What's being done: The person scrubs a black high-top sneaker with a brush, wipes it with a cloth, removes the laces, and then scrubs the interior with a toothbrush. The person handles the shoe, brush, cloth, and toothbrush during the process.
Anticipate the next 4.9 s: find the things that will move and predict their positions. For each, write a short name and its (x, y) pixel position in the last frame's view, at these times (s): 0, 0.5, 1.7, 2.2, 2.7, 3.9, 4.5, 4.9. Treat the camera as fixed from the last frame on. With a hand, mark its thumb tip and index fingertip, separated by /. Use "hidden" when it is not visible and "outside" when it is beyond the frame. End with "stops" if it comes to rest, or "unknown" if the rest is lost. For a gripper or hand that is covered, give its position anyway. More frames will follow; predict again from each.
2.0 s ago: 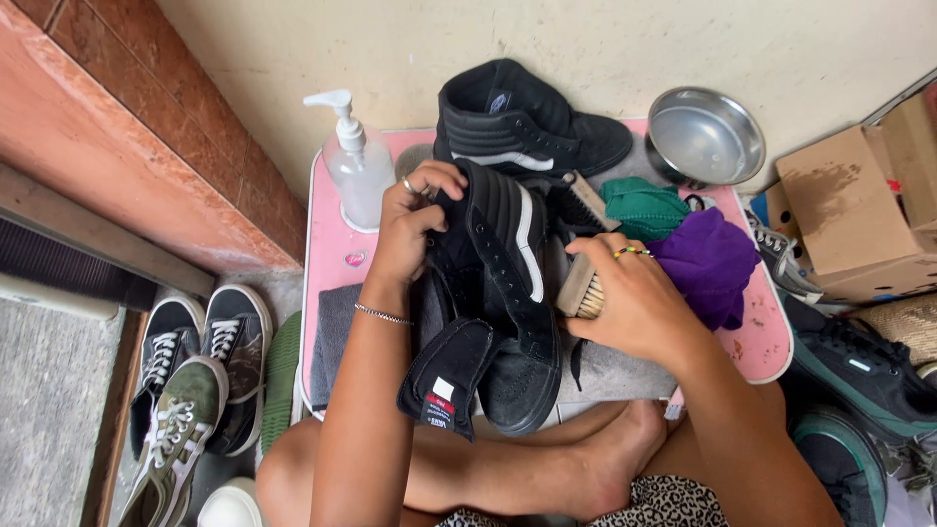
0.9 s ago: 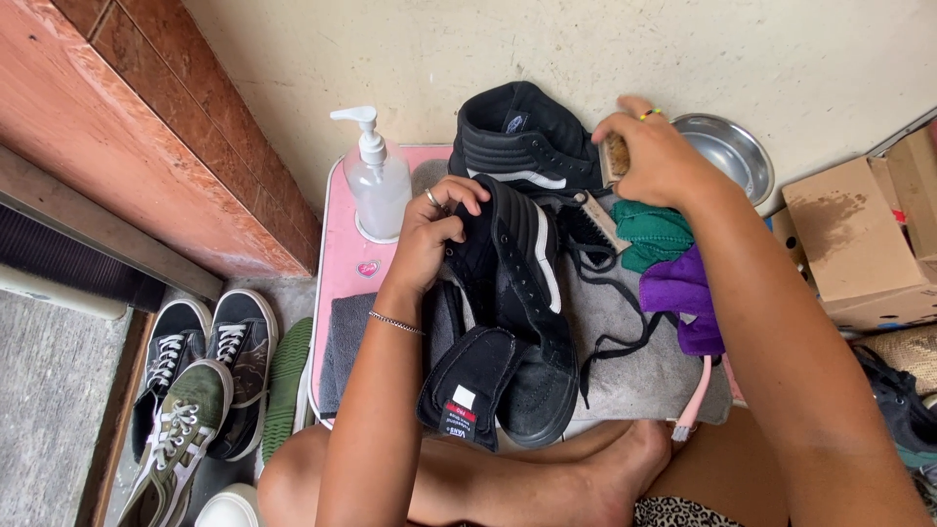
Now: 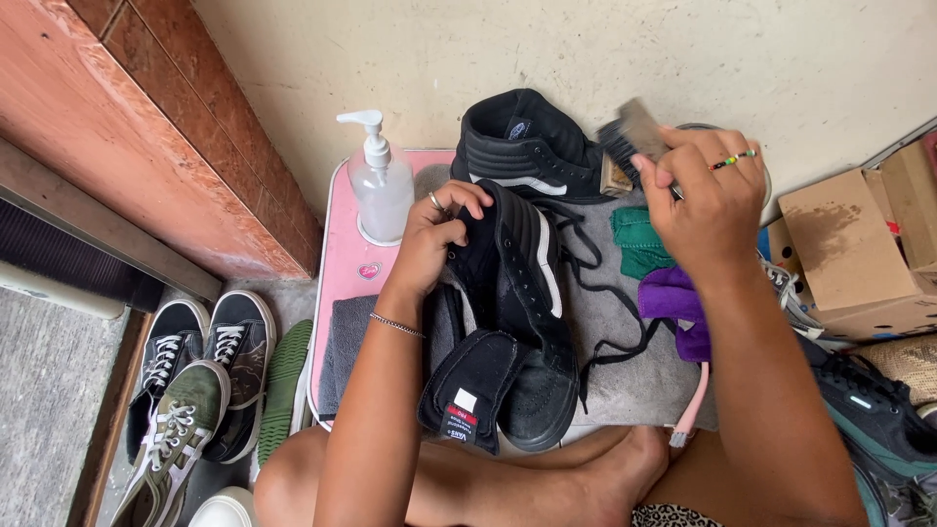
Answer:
black high-top sneaker: (511, 315) (510, 315) (514, 312) (544, 318) (543, 315) (531, 313) (527, 312) (542, 306)
wooden brush with black bristles: (632, 139) (586, 136) (606, 128) stops
left hand: (465, 242)/(481, 216) (460, 242)/(474, 219) (470, 237)/(478, 214) (479, 227)/(496, 203) (512, 233)/(521, 186) (494, 209)/(501, 224) (489, 210)/(503, 222) (457, 194)/(456, 219)
right hand: (638, 155)/(671, 185) (601, 126)/(600, 117) (530, 477)/(551, 379) (562, 410)/(572, 360) (572, 392)/(556, 372) (625, 469)/(571, 436) (520, 440)/(527, 391) (649, 338)/(619, 333)

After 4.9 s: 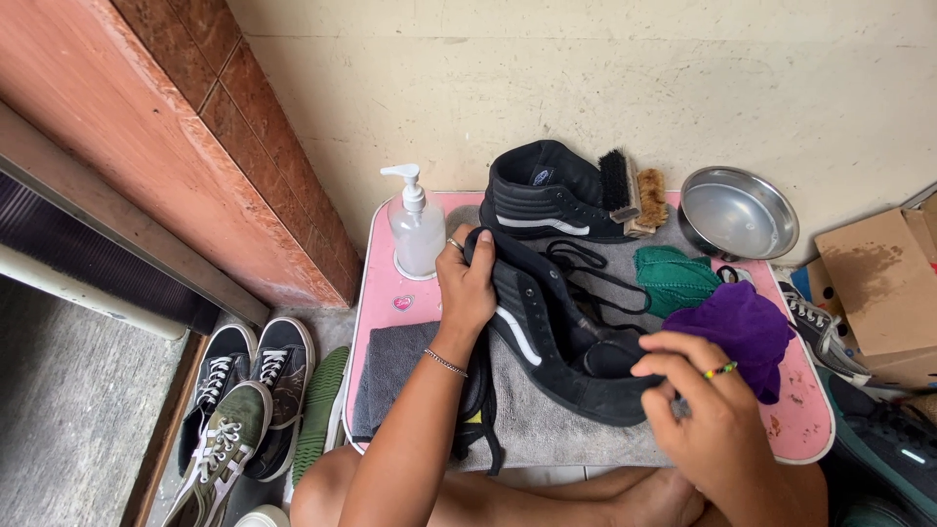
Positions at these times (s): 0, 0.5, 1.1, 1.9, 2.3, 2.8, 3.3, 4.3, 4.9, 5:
black high-top sneaker: (564, 340) (587, 303) (629, 282) (549, 323) (544, 332) (541, 337) (554, 339) (559, 332) stops
purple cloth: (736, 331) (736, 331) (736, 331) (736, 331) (736, 331) (736, 331) (736, 331) (680, 273) (633, 285) (637, 291)
left hand: (485, 233)/(484, 257) (467, 225)/(475, 243) (534, 287)/(544, 266) (558, 282)/(541, 215) (564, 279)/(539, 241) (547, 250)/(539, 270) (523, 249)/(534, 244) (536, 252)/(545, 242) (548, 247)/(557, 241) (545, 242)/(554, 240)
right hand: (668, 374)/(638, 369) (706, 278)/(680, 283) (715, 192)/(726, 219) (589, 203)/(622, 200) (569, 214)/(596, 207) (560, 227)/(561, 219) (614, 387)/(615, 357) (651, 303)/(676, 241) (634, 316)/(671, 253) (689, 342)/(740, 338)

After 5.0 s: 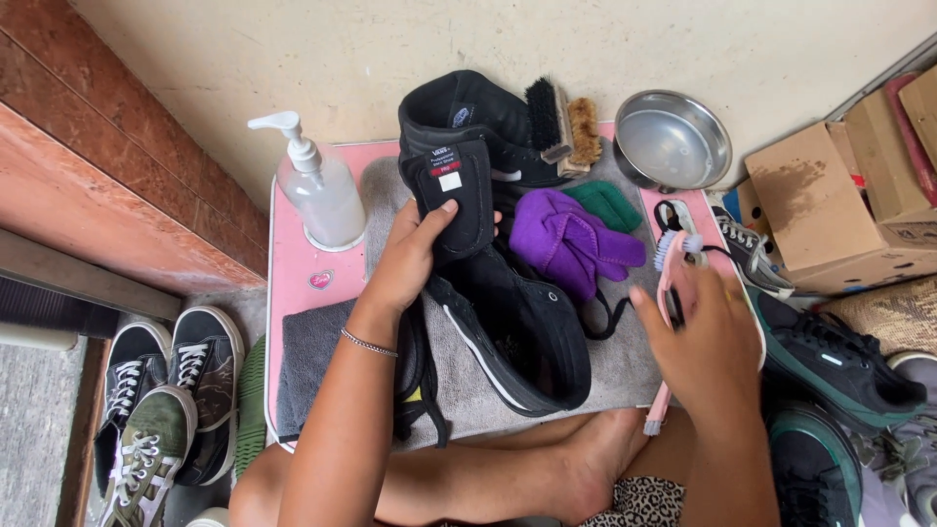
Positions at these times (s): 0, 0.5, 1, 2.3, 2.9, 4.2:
pink long-handled toothbrush: (668, 300) (708, 312) (717, 173) (696, 192) (724, 179) (705, 181)
left hand: (468, 200)/(481, 195) (469, 214)/(483, 200) (462, 211)/(479, 200) (486, 253)/(479, 207) (479, 247)/(459, 194) (476, 245)/(464, 212)
right hand: (630, 293)/(681, 282) (730, 364)/(739, 338) (736, 215)/(735, 194) (703, 214)/(692, 200) (731, 210)/(729, 193) (714, 231)/(720, 211)

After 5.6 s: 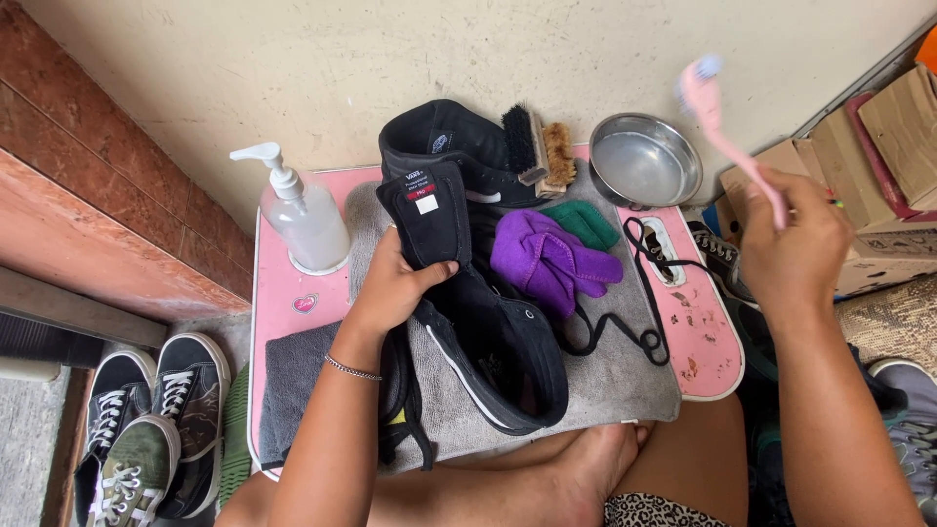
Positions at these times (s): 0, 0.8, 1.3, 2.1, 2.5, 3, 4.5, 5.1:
pink long-handled toothbrush: (732, 148) (735, 169) (723, 196) (550, 356) (551, 233) (506, 259) (487, 232) (506, 269)
left hand: (454, 265)/(439, 223) (453, 263)/(437, 220) (431, 234)/(443, 213) (389, 215)/(414, 163) (403, 213)/(462, 213) (381, 202)/(461, 217) (345, 205)/(427, 180) (352, 201)/(422, 177)
right hand: (753, 187)/(758, 175) (732, 221)/(705, 232) (734, 249)/(716, 234) (608, 404)/(593, 373) (600, 291)/(594, 237) (619, 235)/(548, 241) (530, 266)/(521, 250) (553, 299)/(545, 284)

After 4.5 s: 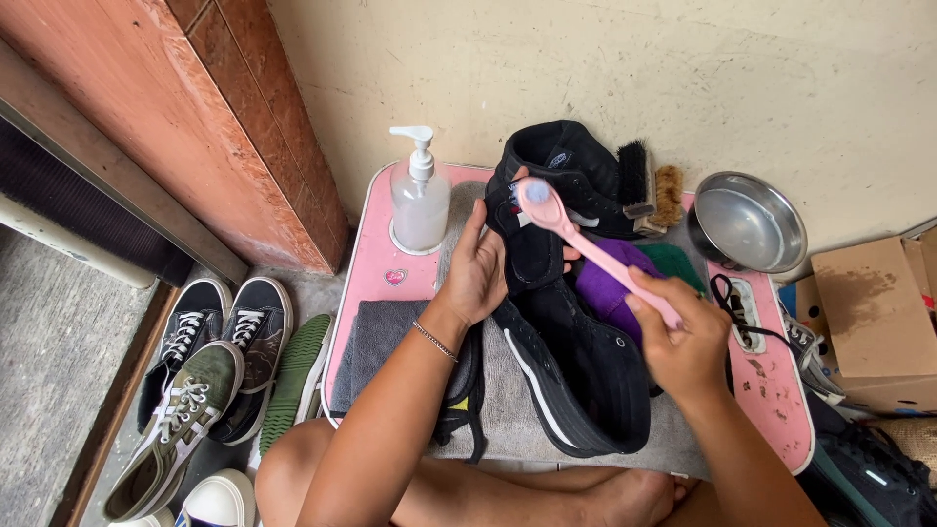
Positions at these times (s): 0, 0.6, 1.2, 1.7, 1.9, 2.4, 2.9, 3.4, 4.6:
pink long-handled toothbrush: (594, 253) (604, 292) (598, 266) (622, 266) (623, 255) (595, 293) (582, 277) (595, 259) (596, 304)
left hand: (477, 197)/(551, 192) (479, 195)/(544, 188) (484, 209)/(551, 195) (477, 207)/(542, 180) (482, 205)/(559, 195) (483, 205)/(559, 221) (479, 201)/(551, 205) (481, 200)/(551, 194) (477, 196)/(530, 174)
right hand: (629, 295)/(626, 278) (644, 332)/(642, 316) (643, 311)/(644, 281) (657, 320)/(658, 295) (663, 301)/(667, 274) (636, 333)/(630, 316) (615, 311)/(612, 294) (623, 304)/(625, 289) (627, 339)/(623, 319)

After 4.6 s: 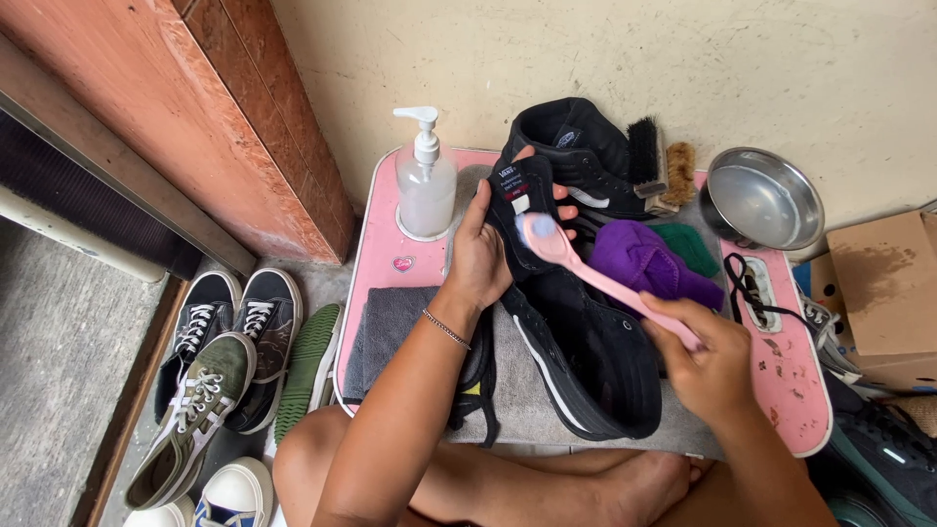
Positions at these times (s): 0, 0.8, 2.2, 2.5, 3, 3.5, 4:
pink long-handled toothbrush: (608, 285) (598, 252) (665, 252) (580, 270) (683, 305) (626, 344) (602, 319)
left hand: (484, 178)/(538, 154) (489, 191)/(567, 172) (480, 181)/(571, 209) (467, 182)/(550, 213) (495, 185)/(568, 201) (494, 185)/(555, 182) (536, 214)/(592, 268)
right hand: (640, 320)/(635, 300) (642, 290)/(640, 265) (709, 314)/(706, 275) (627, 321)/(615, 288) (745, 373)/(737, 327) (681, 408)/(661, 368) (664, 380)/(622, 341)

